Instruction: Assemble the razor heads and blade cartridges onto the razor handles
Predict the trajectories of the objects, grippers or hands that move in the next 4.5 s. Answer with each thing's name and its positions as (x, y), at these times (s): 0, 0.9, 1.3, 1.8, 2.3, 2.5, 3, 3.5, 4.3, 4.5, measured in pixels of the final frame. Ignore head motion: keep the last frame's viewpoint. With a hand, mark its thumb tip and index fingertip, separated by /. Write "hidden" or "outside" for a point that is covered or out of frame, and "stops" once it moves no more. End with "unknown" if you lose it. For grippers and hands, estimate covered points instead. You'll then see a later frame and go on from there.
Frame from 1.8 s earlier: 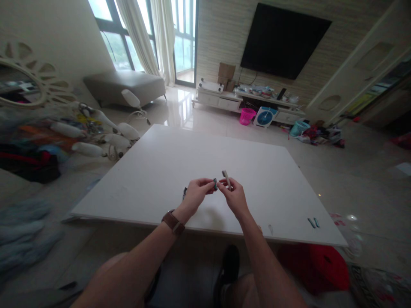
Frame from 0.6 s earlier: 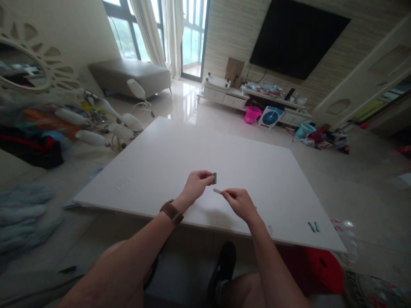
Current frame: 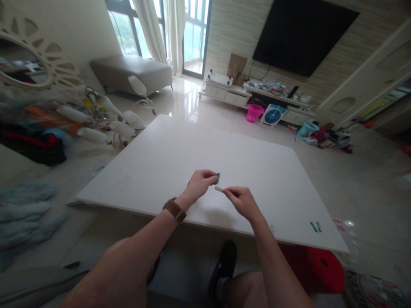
green and gray razor cartridge: (218, 178) (222, 185) (221, 185) (229, 189) (227, 189) (229, 184) stops
left hand: (219, 178)/(220, 179) (221, 185)/(224, 186) (221, 185)/(224, 186) (232, 189)/(231, 189) (229, 187)/(227, 187) (231, 183)/(229, 184) (232, 188)/(229, 188) stops
right hand: (225, 190)/(223, 196) (231, 186)/(229, 192) (230, 185)/(228, 191) (237, 177)/(230, 182) (227, 180)/(226, 183) stops

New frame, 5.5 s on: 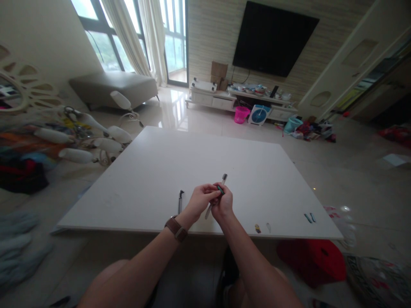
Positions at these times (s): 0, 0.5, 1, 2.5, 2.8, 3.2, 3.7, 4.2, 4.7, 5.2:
green and gray razor cartridge: (221, 190) (221, 190) (220, 189) (205, 184) (207, 185) (205, 182) (192, 173) (195, 173) (202, 176) (201, 176)
white toothbrush with dark bristles: (216, 195) hidden hidden (220, 187) (218, 188) (233, 179) (242, 197) (216, 213) (199, 240) (216, 201)
left hand: (223, 193)/(220, 192) (223, 193)/(219, 192) (222, 193)/(220, 192) (207, 183)/(207, 185) (208, 183)/(209, 185) (205, 181)/(205, 182) (192, 173)/(191, 174) (196, 173)/(195, 174) (202, 176)/(202, 176) (201, 175)/(200, 176)

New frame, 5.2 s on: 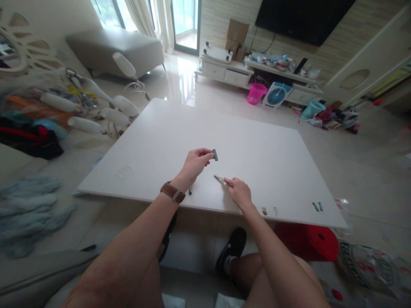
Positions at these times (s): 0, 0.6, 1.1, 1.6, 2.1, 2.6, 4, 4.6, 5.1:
white toothbrush with dark bristles: (225, 182) (218, 182) (214, 189) (213, 212) (213, 212) (212, 213) (223, 180) (229, 186) (218, 189)
right hand: (227, 184)/(223, 180) (221, 185)/(215, 179) (219, 192)/(212, 186) (221, 212)/(210, 212) (221, 213)/(210, 213) (219, 213)/(211, 214) (226, 184)/(218, 176) (231, 187)/(224, 183) (222, 192)/(214, 190)

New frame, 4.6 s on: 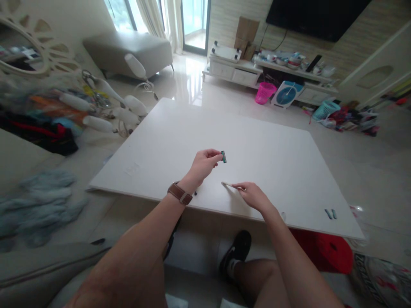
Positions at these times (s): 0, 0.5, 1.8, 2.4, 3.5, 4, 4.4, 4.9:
white toothbrush with dark bristles: (235, 187) (224, 191) (264, 195) (245, 213) (265, 206) (245, 219) (260, 216) (253, 216)
right hand: (238, 189)/(230, 185) (229, 194)/(220, 191) (268, 196)/(264, 195) (253, 215)/(246, 215) (266, 206)/(269, 211) (251, 220)/(253, 222) (261, 218)/(265, 221) (254, 219)/(258, 221)

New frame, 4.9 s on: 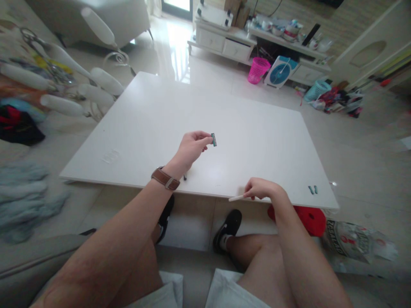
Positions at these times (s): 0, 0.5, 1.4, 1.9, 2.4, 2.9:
green and gray razor cartridge: (214, 139) (215, 140) (217, 142) (219, 142) (221, 145) (226, 151)
white toothbrush with dark bristles: (243, 197) (228, 201) (230, 201) (224, 192) (223, 186) (199, 220)
left hand: (214, 139)/(213, 140) (214, 140)/(214, 140) (217, 142)/(217, 142) (218, 142)/(218, 143) (220, 144)/(220, 144) (226, 151)/(226, 152)
right hand: (244, 199)/(248, 201) (233, 201)/(236, 202) (235, 202)/(237, 204) (226, 192)/(227, 196) (225, 187)/(224, 191) (198, 220)/(201, 217)

